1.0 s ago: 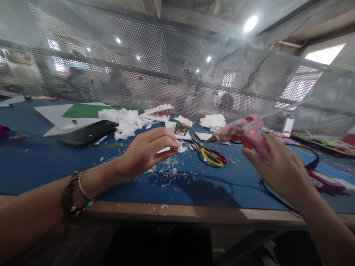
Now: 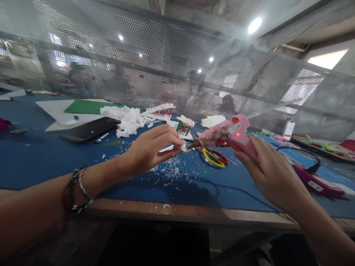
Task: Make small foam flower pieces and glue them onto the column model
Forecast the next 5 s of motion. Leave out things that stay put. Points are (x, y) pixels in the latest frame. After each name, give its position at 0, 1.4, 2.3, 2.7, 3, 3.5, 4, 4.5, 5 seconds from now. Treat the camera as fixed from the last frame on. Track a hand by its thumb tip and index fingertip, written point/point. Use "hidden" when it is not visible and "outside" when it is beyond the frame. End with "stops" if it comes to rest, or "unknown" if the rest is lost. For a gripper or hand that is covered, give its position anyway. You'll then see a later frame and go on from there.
pink hot glue gun: (229, 132) (258, 156) (261, 158) stops
small white foam flower piece: (184, 148) (180, 140) (184, 145) (185, 146) (187, 149) (186, 149) (186, 152) (186, 153) (185, 150)
left hand: (181, 149)/(185, 149) (180, 141)/(180, 141) (184, 149)/(185, 148) (186, 150)/(187, 150) (185, 150)/(187, 157) (185, 148)/(188, 145) (186, 150)/(187, 152) (187, 152)/(188, 149) (186, 149)/(188, 146)
right hand: (236, 152)/(236, 143) (254, 153)/(260, 160) (184, 150)/(184, 142) (189, 150)/(186, 143) (190, 154)/(186, 145) (194, 153)/(191, 140) (189, 158)/(184, 152) (186, 156)/(184, 152) (185, 160)/(181, 145)

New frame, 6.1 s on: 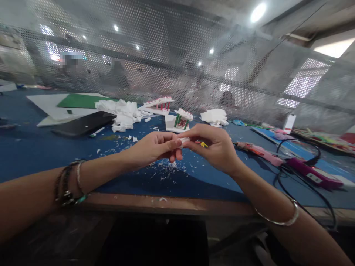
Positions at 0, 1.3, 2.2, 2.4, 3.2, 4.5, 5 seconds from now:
small white foam flower piece: (184, 141) (183, 139) (183, 142) (183, 145) (183, 146) (181, 145) (182, 153)
left hand: (184, 143)/(180, 153) (181, 140)/(176, 151) (182, 140)/(178, 152) (182, 142)/(176, 152) (183, 144)/(178, 155) (180, 139)/(176, 159) (186, 150)/(177, 163)
right hand: (183, 145)/(178, 141) (199, 131)/(200, 143) (184, 147)/(180, 142) (184, 149)/(180, 146) (182, 152)/(179, 144) (180, 152)/(182, 142) (180, 158)/(190, 160)

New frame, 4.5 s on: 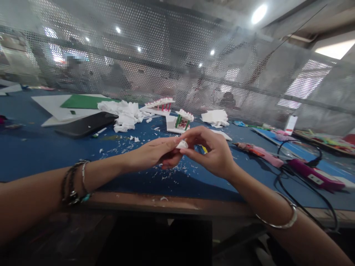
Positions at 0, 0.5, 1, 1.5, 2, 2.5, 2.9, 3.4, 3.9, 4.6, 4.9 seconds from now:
small white foam flower piece: (183, 145) (183, 153) (183, 151) (183, 151) (181, 155) (179, 157) (183, 149) (183, 142) (179, 136) (166, 116) (167, 118)
scissors with yellow and red handles: (204, 149) (204, 149) (204, 149) (204, 149) (204, 149) (204, 149) (204, 149) (204, 149) (208, 149) (197, 140) (192, 144)
left hand: (181, 140)/(177, 159) (187, 150)/(178, 163) (185, 148)/(176, 161) (185, 147)/(177, 160) (186, 149)/(174, 166) (185, 152)/(172, 169) (184, 147)/(180, 160) (182, 144)/(178, 145) (181, 139)/(174, 140) (167, 119)/(165, 120) (169, 120)/(166, 123)
right hand: (181, 153)/(183, 143) (181, 158)/(191, 160) (180, 154)/(189, 159) (179, 154)/(189, 160) (177, 160)/(189, 161) (176, 163)/(187, 162) (181, 153)/(183, 151) (188, 148)/(189, 133) (214, 152)/(213, 155) (186, 151)/(191, 142) (181, 162)/(187, 144)

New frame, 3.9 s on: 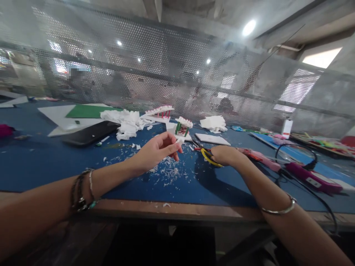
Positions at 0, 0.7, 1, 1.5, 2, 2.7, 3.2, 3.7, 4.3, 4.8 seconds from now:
small white foam flower piece: (179, 143) (166, 124) (167, 125) (168, 130) (169, 132) (171, 140) (172, 144) (176, 147) (157, 136) hidden
scissors with yellow and red handles: (207, 154) (196, 146) (191, 150) (191, 152) (192, 154) (192, 155) (190, 156) (190, 156) (197, 154) (191, 165)
left hand: (181, 146)/(174, 147) (167, 127)/(165, 128) (169, 128)/(166, 130) (171, 135)/(169, 138) (172, 136)/(168, 139) (174, 140)/(170, 144) (177, 146)/(174, 148) (177, 148)/(174, 150) (159, 138)/(157, 139) (157, 120)/(158, 116)
right hand: (213, 157)/(212, 161) (186, 156)/(191, 148) (181, 168)/(186, 150) (180, 163)/(189, 153) (182, 155)/(193, 158) (179, 154)/(190, 158) (174, 158)/(188, 157) (174, 157)/(190, 161) (190, 154)/(203, 160) (194, 167)/(198, 170)

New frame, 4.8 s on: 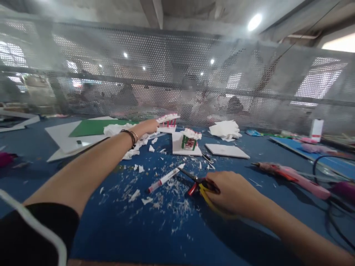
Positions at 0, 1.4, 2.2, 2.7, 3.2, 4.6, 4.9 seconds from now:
small white foam flower piece: hidden hidden hidden hidden (189, 132) (193, 161) (191, 165)
scissors with yellow and red handles: (203, 187) (199, 201) (200, 204) (200, 201) (220, 185) (223, 185) (223, 185)
left hand: (163, 131)/(163, 127) (173, 128)/(173, 124) unknown
right hand: (207, 189)/(213, 192) (211, 205)/(209, 201) (217, 204)/(212, 203) (216, 201)/(212, 201) (227, 185)/(227, 187) (192, 162)/(190, 165) (191, 165)/(191, 172)

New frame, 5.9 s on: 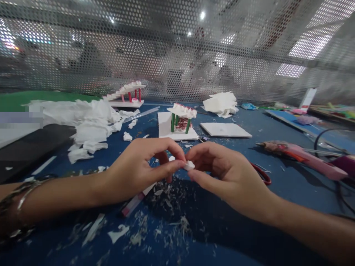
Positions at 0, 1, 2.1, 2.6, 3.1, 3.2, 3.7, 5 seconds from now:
small white foam flower piece: (189, 166) (188, 165) (188, 184) (190, 190) (212, 164) (210, 160) (190, 160) hidden
left hand: (184, 164)/(181, 167) (184, 171)/(175, 167) (176, 184)/(166, 200) (178, 192)/(170, 211) (179, 211)/(160, 229) (177, 191)/(159, 208) (147, 128)/(135, 132) (189, 172)/(190, 179)
right hand: (190, 174)/(188, 165) (185, 171)/(188, 167) (182, 202)/(192, 191) (185, 201)/(199, 195) (206, 169)/(216, 171) (205, 160)/(213, 164) (192, 163)/(185, 160) (191, 178)/(184, 173)

